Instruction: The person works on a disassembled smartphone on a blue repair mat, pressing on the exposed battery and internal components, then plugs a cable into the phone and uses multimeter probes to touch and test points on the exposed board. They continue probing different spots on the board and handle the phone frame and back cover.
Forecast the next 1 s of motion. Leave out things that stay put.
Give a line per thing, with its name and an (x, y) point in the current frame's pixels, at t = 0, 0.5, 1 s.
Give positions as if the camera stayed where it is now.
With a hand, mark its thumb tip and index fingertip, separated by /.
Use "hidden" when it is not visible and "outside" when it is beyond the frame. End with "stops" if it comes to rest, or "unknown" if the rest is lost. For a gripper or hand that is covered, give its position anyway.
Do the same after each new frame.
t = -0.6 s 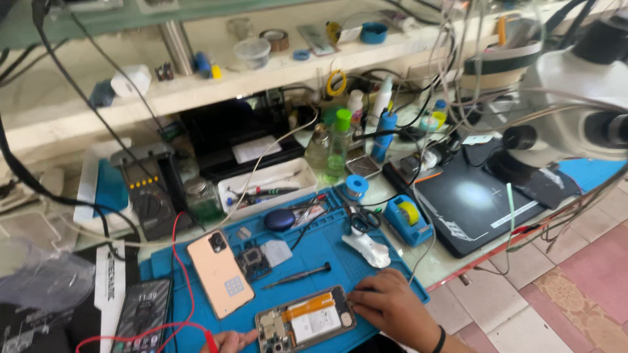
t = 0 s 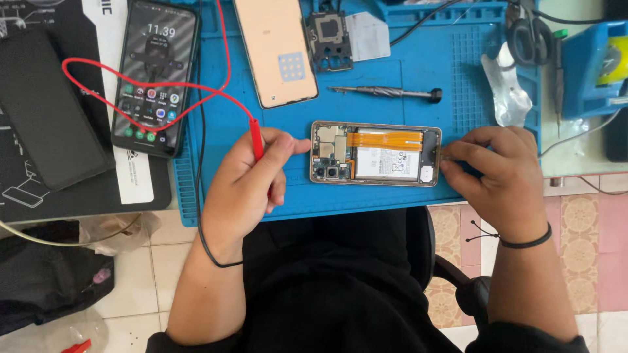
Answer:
red multimeter probe with lead: (258, 145) (258, 148) (191, 250)
left hand: (282, 140)/(291, 152) (279, 139)/(292, 149) (213, 252)/(220, 266)
right hand: (447, 161)/(452, 153) (481, 186)/(491, 186) (443, 250)/(445, 228)

